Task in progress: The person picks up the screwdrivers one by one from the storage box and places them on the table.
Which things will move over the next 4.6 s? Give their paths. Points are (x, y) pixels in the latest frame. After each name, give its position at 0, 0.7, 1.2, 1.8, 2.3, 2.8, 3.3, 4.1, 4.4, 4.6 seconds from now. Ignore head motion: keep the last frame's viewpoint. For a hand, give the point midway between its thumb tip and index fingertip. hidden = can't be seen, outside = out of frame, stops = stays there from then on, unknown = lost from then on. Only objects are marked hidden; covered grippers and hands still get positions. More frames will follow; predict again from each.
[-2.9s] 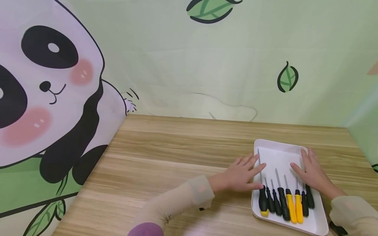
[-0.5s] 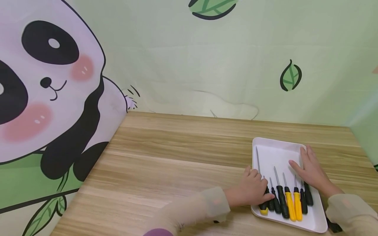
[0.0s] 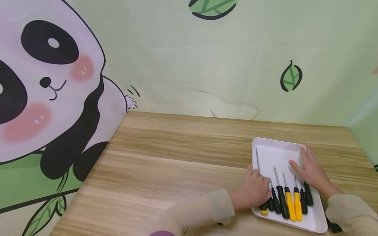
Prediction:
long screwdriver with black handle and yellow cap: (261, 187) (261, 188) (262, 188) (265, 182) (262, 172) (257, 165) (248, 158) (235, 151) (228, 147) (224, 146)
left hand: (258, 181) (258, 183) (259, 183) (261, 176) (257, 167) (251, 162) (243, 157) (231, 149) (224, 147) (220, 145)

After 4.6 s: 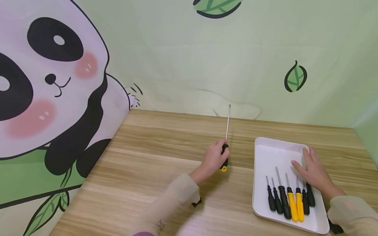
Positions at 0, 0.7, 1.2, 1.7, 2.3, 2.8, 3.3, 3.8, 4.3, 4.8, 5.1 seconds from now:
long screwdriver with black handle and yellow cap: (226, 146) (211, 143) (202, 143) (193, 145) (183, 148) (178, 149) (174, 150) (172, 151) stops
left hand: (222, 145) (208, 142) (200, 143) (192, 143) (183, 145) (178, 146) (174, 147) (171, 148) stops

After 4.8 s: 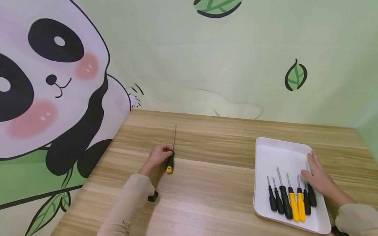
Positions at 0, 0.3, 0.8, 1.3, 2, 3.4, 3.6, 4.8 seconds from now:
left hand: (172, 149) (171, 149) (171, 149) (172, 145) (184, 144) (217, 155) (222, 157) (254, 173)

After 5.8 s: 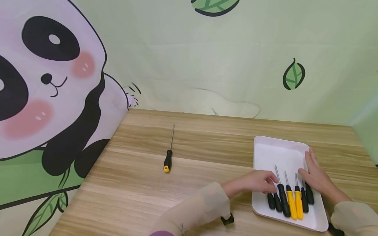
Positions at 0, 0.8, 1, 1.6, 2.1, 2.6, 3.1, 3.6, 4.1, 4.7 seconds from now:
small black screwdriver: (270, 195) (270, 195) (270, 195) (270, 194) (269, 193) (270, 190) (272, 188) (272, 187) (272, 186) (264, 182)
left hand: (267, 182) (265, 185) (264, 186) (264, 188) (265, 186) (265, 183) (268, 180) (267, 179) (267, 178) (259, 173)

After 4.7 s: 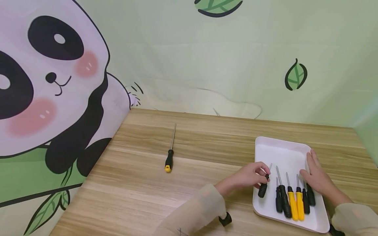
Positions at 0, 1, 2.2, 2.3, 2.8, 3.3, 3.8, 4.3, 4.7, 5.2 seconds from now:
small black screwdriver: (265, 182) (248, 174) (224, 165) (223, 164) (213, 161) (203, 158) (195, 156) (191, 156) (187, 157) (185, 157)
left hand: (260, 173) (243, 167) (221, 157) (219, 157) (211, 154) (201, 151) (193, 149) (190, 150) (186, 150) (184, 150)

